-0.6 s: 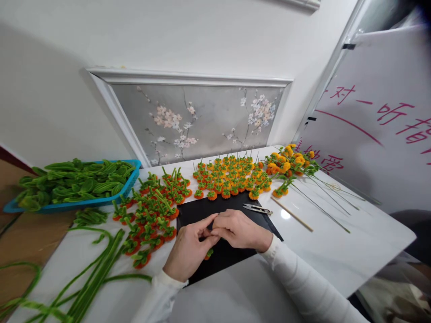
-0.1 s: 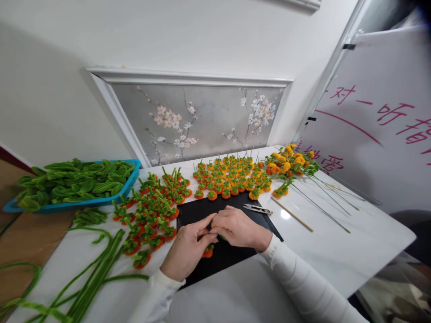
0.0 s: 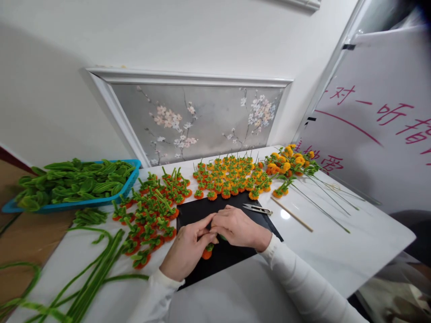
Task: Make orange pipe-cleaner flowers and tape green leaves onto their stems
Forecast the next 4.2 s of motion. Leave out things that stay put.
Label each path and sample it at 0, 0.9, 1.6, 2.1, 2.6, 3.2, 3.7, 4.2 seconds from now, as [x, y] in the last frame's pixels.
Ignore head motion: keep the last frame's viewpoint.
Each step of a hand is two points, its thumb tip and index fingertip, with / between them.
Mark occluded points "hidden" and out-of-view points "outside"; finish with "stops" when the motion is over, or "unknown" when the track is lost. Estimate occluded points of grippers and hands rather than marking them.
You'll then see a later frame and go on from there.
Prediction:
orange pipe-cleaner flower with green leaves: [208, 250] [210, 231] [209, 233] [218, 231] [249, 185] [242, 195] stops
left hand: [215, 232]/[218, 213] [221, 221]/[219, 211] [219, 221]/[218, 209] [225, 219]/[221, 209] [207, 213]/[205, 206] [209, 217]/[212, 212] [221, 228]/[230, 224] [206, 233]/[212, 227]
right hand: [213, 228]/[217, 234] [217, 211]/[220, 217] [215, 214]/[220, 222] [220, 212]/[218, 218] [247, 182]/[245, 181] [246, 195]/[240, 195] [241, 244]/[230, 247] [221, 259]/[224, 261]

